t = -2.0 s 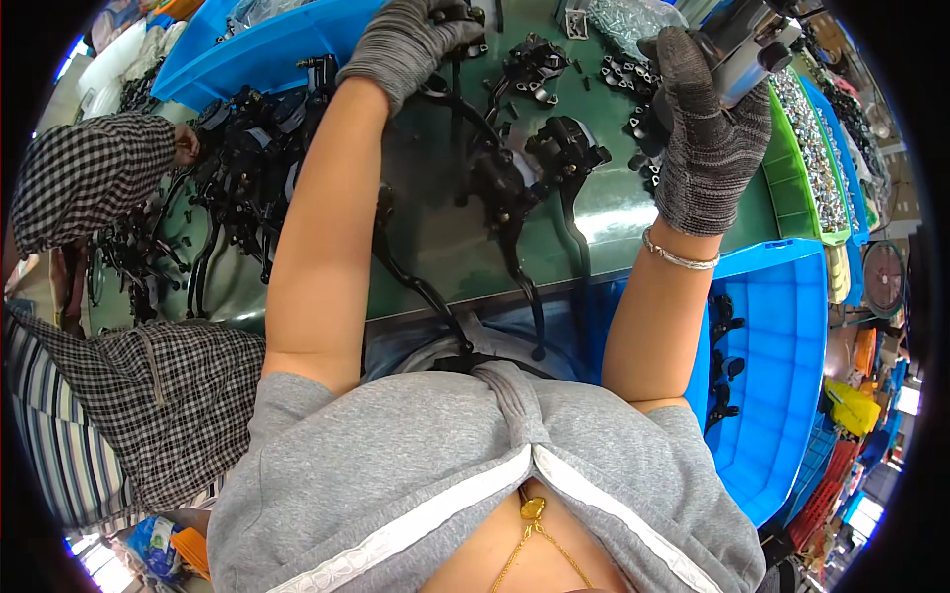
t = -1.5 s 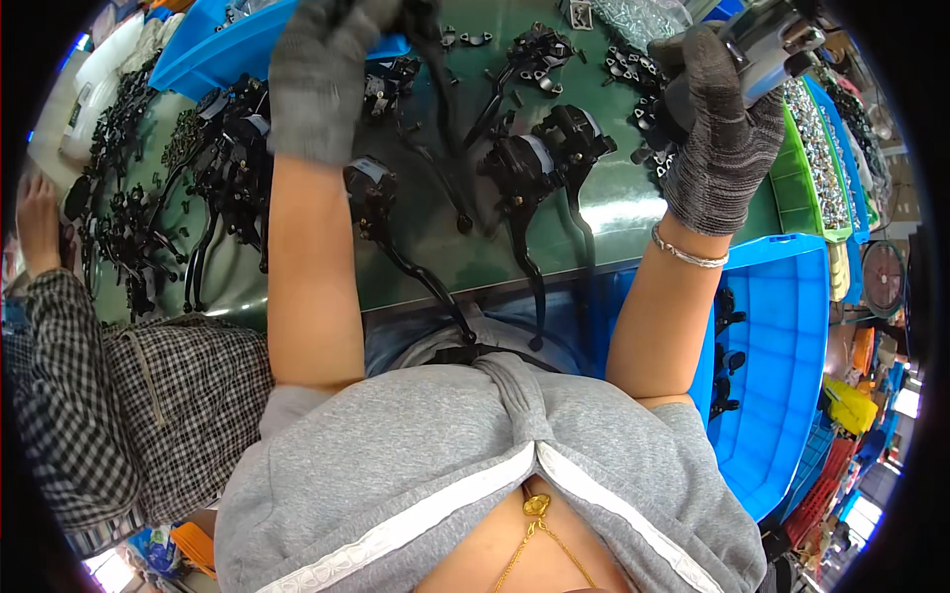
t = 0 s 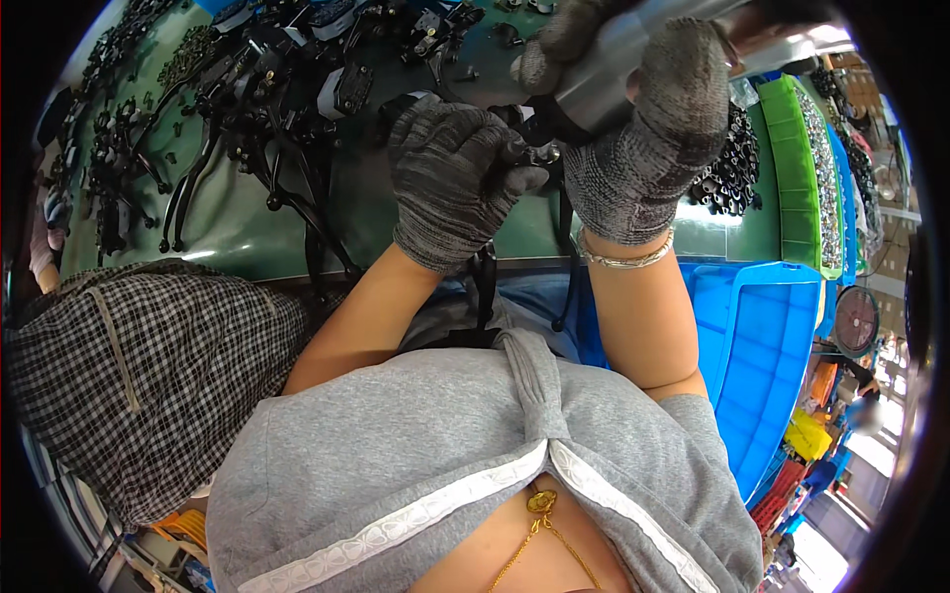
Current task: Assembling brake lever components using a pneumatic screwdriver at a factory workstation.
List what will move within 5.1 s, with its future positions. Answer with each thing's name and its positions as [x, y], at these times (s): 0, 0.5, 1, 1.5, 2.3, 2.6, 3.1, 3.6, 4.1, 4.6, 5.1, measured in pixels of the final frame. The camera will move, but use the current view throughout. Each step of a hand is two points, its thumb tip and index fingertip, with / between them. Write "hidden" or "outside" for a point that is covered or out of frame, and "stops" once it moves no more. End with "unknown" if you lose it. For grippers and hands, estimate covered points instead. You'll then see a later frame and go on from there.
silver pneumatic screwdriver: [623, 74] [728, 83] [796, 132] outside outside outside outside outside outside outside [784, 42]
black brake lever assembly: [601, 39] [601, 39] [601, 39] [601, 39] [601, 39] [601, 39] [601, 39] [601, 39] [601, 39] [601, 39] [620, 34]
black brake lever assembly: [438, 30] [438, 30] [471, 24] [486, 45] [485, 45] [485, 45] [489, 46] [488, 50] [486, 51] [492, 51] hidden
left hand: [539, 169]/[509, 151] [547, 164]/[519, 147] [481, 33]/outside [499, 59]/[477, 36] [498, 67]/[478, 44] [492, 69]/[469, 43] [493, 70]/[474, 43] [494, 71]/[468, 40] [510, 75]/[479, 43] [510, 30]/[471, 23] [617, 48]/[613, 34]
right hand: [697, 31]/outside [850, 132]/[765, 14] [821, 128]/[782, 70] outside outside unknown

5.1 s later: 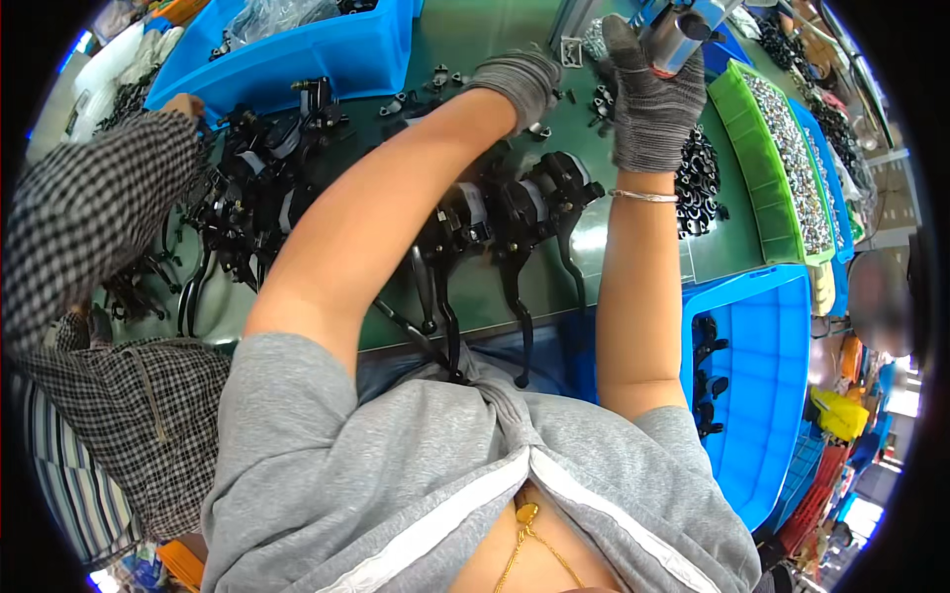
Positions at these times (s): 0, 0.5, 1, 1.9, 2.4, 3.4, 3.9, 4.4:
silver pneumatic screwdriver: [675, 37] [541, 20] [535, 29] [513, 24] [496, 26] [488, 37] [490, 37] [634, 51]
black brake lever assembly: [546, 82] [492, 85] [491, 91] [485, 80] [488, 82] [493, 86] [491, 86] [495, 93]
left hand: [541, 99]/[539, 84] [492, 93]/[489, 69] [492, 93]/[490, 69] [484, 88]/[479, 66] [491, 90]/[485, 60] [490, 89]/[495, 74] [494, 97]/[492, 78] [502, 98]/[501, 81]
right hand: [606, 26]/[647, 14] outside outside outside outside outside outside [584, 38]/[610, 20]

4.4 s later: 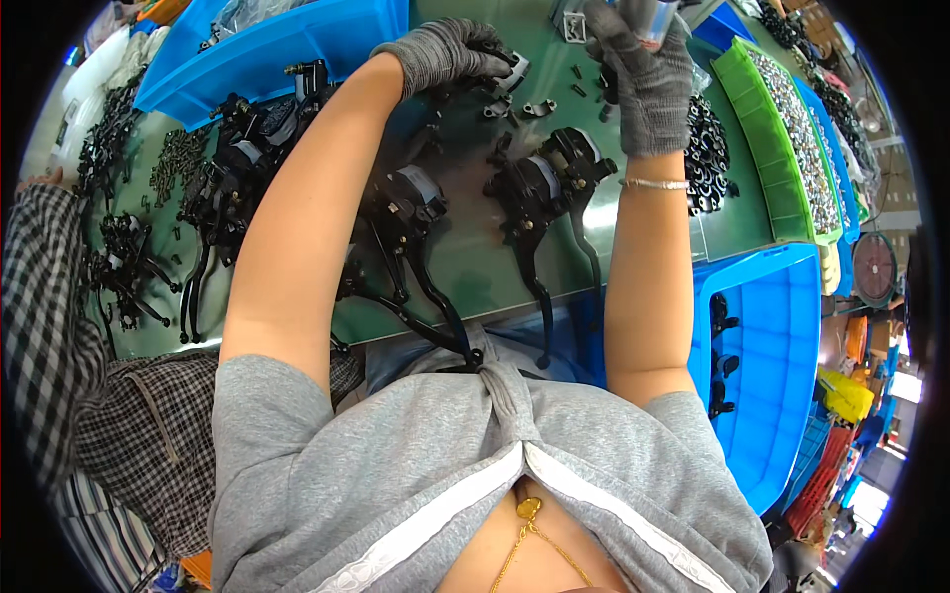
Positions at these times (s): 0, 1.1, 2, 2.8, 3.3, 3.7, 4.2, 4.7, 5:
silver pneumatic screwdriver: [641, 22] hidden hidden hidden [595, 44] stops
black brake lever assembly: [407, 205] [407, 205] [407, 205] [407, 205] [425, 238] [252, 143] [273, 188] [290, 195] [290, 195]
black brake lever assembly: [527, 191] [527, 191] [527, 191] [527, 191] [543, 178] [366, 73] [242, 123] [247, 137] hidden
black brake lever assembly: [576, 160] [576, 160] [576, 160] [576, 160] [587, 163] [398, 52] [268, 101] [283, 114] hidden
black brake lever assembly: [496, 68] hidden hidden [489, 72] [489, 72] [489, 72] [489, 72] [508, 58] [412, 59]
black brake lever assembly: hidden hidden [338, 153] [338, 153] [338, 153] [338, 153] [338, 153] [338, 153] [377, 163]
black brake lever assembly: [350, 270] [350, 270] [350, 270] [314, 259] [341, 244] [179, 192] [199, 185] [203, 212] [203, 212]
left hand: [503, 73]/[501, 56] [448, 194]/[436, 146] [410, 357]/[394, 333] [444, 323]/[461, 339] [419, 370]/[415, 386] [293, 290]/[312, 299] [267, 254]/[217, 235] [311, 249]/[254, 218] [437, 270]/[433, 227]
right hand: [592, 8]/outside [506, 354]/[501, 339] [532, 357]/[525, 349] [554, 279]/[594, 222] [592, 262]/[600, 222] [424, 198]/[422, 146] [351, 134]/[369, 113] [464, 93]/[464, 82] [387, 101]/[375, 77]

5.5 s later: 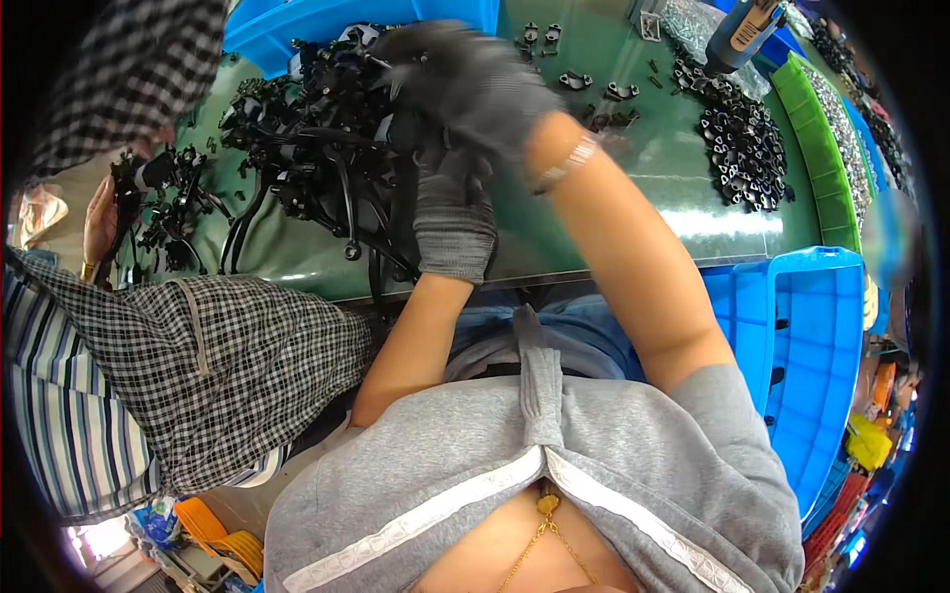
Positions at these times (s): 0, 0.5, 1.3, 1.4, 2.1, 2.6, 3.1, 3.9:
black brake lever assembly: [404, 52] [458, 65] stops
black brake lever assembly: [413, 130] [388, 138] stops
bunch of small black clamps: [537, 42] [537, 42] [527, 40] [528, 39] [547, 31] [578, 103] [590, 103] [596, 91]
left hand: [471, 181]/[469, 160] [459, 193]/[468, 183] [447, 198]/[459, 188] [448, 198]/[459, 191] [465, 194]/[478, 182] [500, 190]/[493, 166] [602, 197]/[561, 95] [571, 28]/[546, 16]
right hand: [408, 73]/[399, 50] [439, 127]/[434, 73] [440, 71]/[450, 44] [453, 67]/[458, 45] [511, 32]/[519, 9] [563, 67]/[569, 50] [627, 62]/[643, 44] [625, 56]/[638, 35]

